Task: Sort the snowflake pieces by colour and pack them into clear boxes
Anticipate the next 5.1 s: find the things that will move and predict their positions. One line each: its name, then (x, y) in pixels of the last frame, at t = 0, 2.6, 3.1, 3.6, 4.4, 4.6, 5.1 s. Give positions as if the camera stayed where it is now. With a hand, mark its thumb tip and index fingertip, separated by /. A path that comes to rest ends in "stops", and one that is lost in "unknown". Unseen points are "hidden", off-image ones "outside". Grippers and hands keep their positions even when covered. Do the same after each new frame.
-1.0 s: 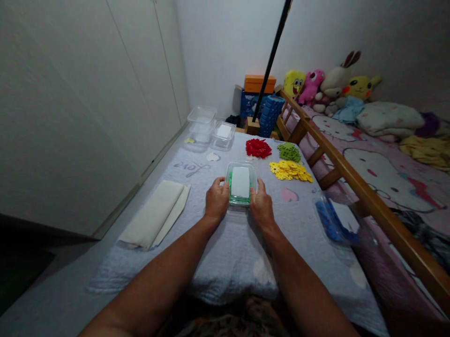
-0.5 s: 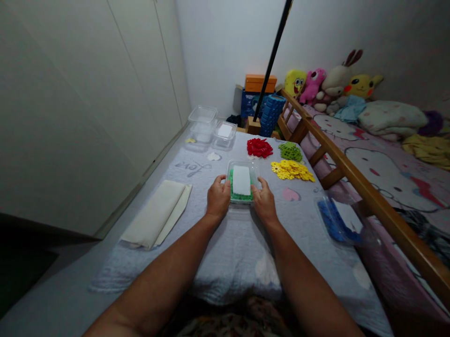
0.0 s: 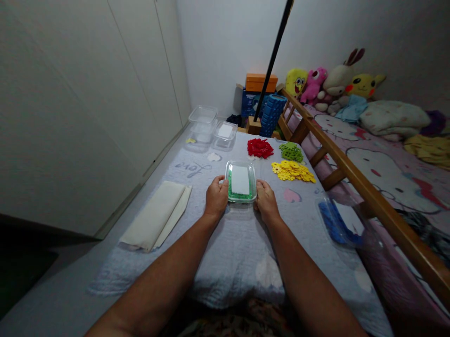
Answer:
clear box of green snowflake pieces: (240, 182) (227, 173) stops
pile of yellow snowflake pieces: (292, 171) (263, 187) (261, 191) (262, 192) (251, 193) stops
left hand: (228, 180)/(227, 179) (217, 172)/(216, 171) (216, 172)/(217, 171) (216, 172)/(216, 171) (214, 172)/(214, 170) stops
right hand: (257, 181)/(252, 181) (273, 165)/(275, 162) (256, 178)/(255, 173) (278, 183)/(278, 179) (257, 184)/(253, 180) (260, 183)/(256, 180) (243, 175)/(243, 172)

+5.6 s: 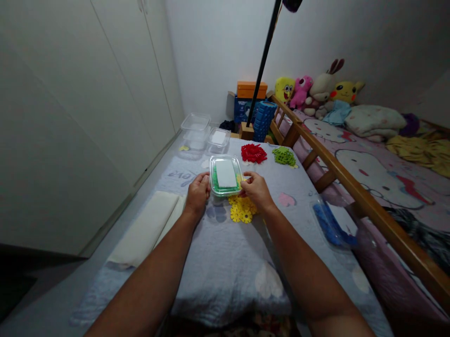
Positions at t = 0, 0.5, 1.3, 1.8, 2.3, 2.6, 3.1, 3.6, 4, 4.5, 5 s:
clear box of green snowflake pieces: (226, 176) (275, 173) (279, 173) (294, 178) (303, 178) (303, 179) (307, 180) (308, 180) (310, 181) (316, 182) (316, 182)
left hand: (209, 176)/(212, 176) (215, 183)/(214, 178) (217, 186)/(217, 182) stops
right hand: (241, 183)/(241, 175) (286, 180)/(288, 173) (269, 181)/(270, 179) (290, 182)/(289, 181) (303, 185)/(302, 184) (307, 185)/(304, 185) (310, 187)/(308, 187) (312, 187)/(309, 188) (314, 188)/(310, 188) (282, 183)/(280, 182) (251, 191)/(252, 184)

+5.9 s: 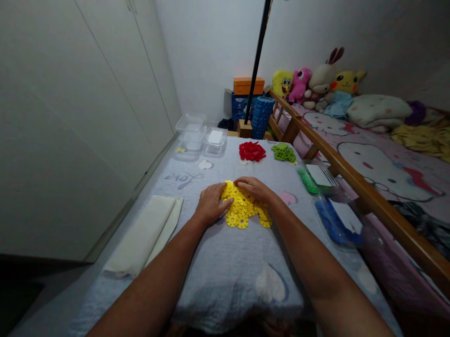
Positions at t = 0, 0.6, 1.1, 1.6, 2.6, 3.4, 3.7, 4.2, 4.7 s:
clear hinged box with white label: (215, 141) (215, 141) (215, 141) (216, 141) (210, 165) (209, 173) (208, 175) (211, 177) (212, 178)
left hand: (230, 200)/(227, 186) (247, 198)/(245, 187) (225, 165)/(225, 156) (216, 159)/(219, 153) (215, 185)/(217, 182) (215, 187)/(213, 182) (200, 180)/(193, 171) (196, 185)/(195, 175) (197, 185)/(195, 175)
right hand: (238, 185)/(232, 186) (252, 186)/(247, 184) (254, 184)/(252, 183) (253, 185)/(251, 185) (256, 186)/(250, 187) (253, 188)/(248, 185) (225, 183)/(225, 179) (224, 166)/(225, 163) (226, 164)/(227, 159)

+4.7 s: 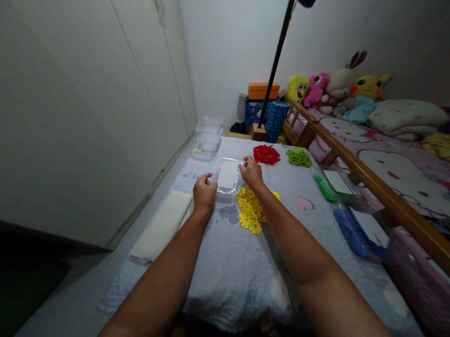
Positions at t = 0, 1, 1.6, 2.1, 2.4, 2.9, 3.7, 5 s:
left hand: (214, 184)/(211, 175) (212, 180)/(213, 173) (210, 179)/(212, 175) (210, 179)/(213, 175) (209, 178)/(212, 173) (209, 178)/(210, 172) (233, 190)/(232, 188) (200, 185)/(192, 171)
right hand: (241, 165)/(242, 161) (239, 165)/(240, 155) (243, 177)/(244, 155) (242, 192)/(241, 169) (236, 192)/(238, 173) (236, 192)/(234, 192) (237, 194)/(237, 192) (241, 203)/(241, 195)

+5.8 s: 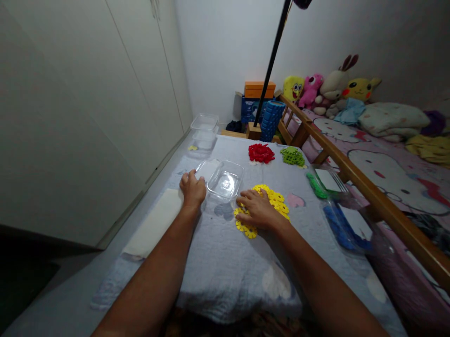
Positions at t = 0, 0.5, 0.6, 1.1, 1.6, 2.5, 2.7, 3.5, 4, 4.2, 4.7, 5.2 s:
clear hinged box with white label: (224, 182) (225, 182) (225, 182) (227, 183) (228, 183) (228, 186) stops
right hand: (236, 216)/(236, 206) (245, 222)/(239, 213) (248, 220)/(242, 213) (258, 205)/(255, 194) (269, 196)/(268, 189) (261, 205)/(262, 198) (262, 205)/(261, 199) (238, 194)/(234, 195) (239, 195)/(233, 198) (254, 190)/(248, 190) (252, 210)/(251, 205) (259, 199)/(259, 201)

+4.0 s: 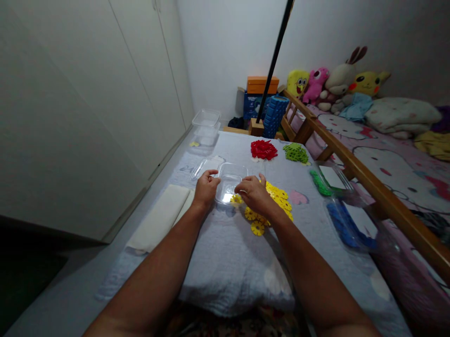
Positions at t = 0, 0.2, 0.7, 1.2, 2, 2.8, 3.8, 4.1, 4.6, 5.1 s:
yellow snowflake piece: hidden hidden hidden (259, 197) (226, 198) stops
right hand: (242, 191)/(235, 194) (256, 186)/(251, 187) (254, 207)/(253, 201) (262, 196)/(261, 198) (229, 194)/(228, 198) (248, 212)/(248, 204) (242, 195)/(239, 196) (246, 192)/(241, 193) (252, 202)/(251, 198) (257, 190)/(255, 191)

